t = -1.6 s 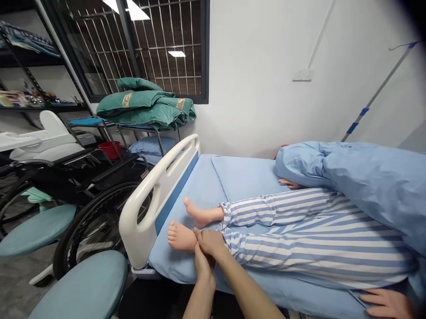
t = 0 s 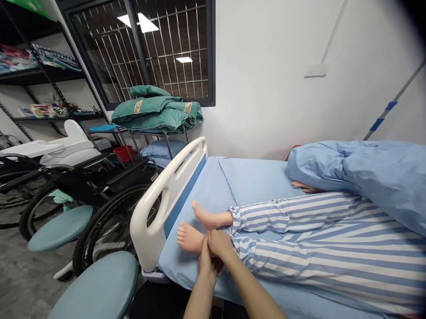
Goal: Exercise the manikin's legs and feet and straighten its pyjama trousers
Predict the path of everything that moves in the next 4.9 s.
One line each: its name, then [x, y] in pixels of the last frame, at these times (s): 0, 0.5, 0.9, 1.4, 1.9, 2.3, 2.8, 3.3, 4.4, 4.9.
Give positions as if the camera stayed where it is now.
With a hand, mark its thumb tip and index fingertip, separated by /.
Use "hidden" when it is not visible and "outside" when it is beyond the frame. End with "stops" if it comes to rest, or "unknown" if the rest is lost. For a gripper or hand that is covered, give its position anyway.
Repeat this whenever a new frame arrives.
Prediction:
right hand: [210, 233]/[211, 239] [210, 233]/[212, 237] [210, 240]/[211, 243] [211, 235]/[214, 241] [213, 230]/[212, 219] [213, 228]/[214, 214] stops

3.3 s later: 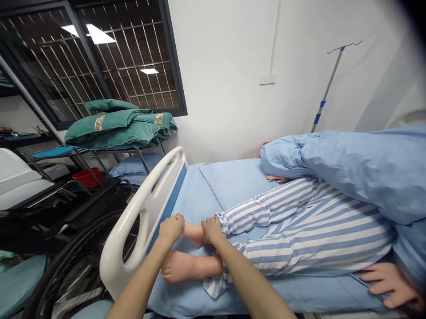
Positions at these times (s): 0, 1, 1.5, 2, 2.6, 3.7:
left hand: [179, 221]/[179, 221] [188, 222]/[188, 225] [189, 225]/[184, 223] [184, 221]/[182, 224] [189, 223]/[189, 226] [187, 219]/[186, 221]

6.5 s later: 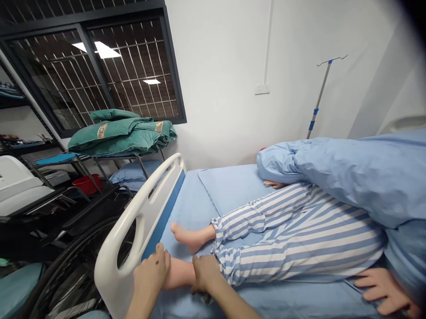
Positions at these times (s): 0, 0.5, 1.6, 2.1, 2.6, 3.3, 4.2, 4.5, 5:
manikin's left foot and ankle: [174, 273] [177, 273] [180, 272] [177, 273] [184, 273] [170, 271] [170, 273] [171, 273] [176, 273]

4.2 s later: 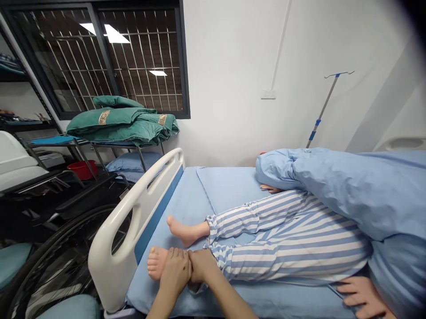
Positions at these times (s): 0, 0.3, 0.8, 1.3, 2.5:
left hand: [184, 258]/[185, 260] [185, 260]/[188, 257] [157, 292]/[160, 293] [164, 253]/[165, 246] [172, 251]/[178, 252]

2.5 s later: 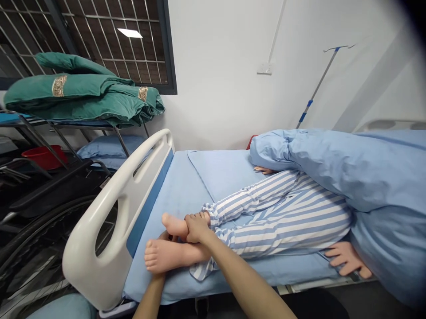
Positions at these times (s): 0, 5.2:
left hand: [170, 241]/[176, 241] [147, 269]/[143, 263]

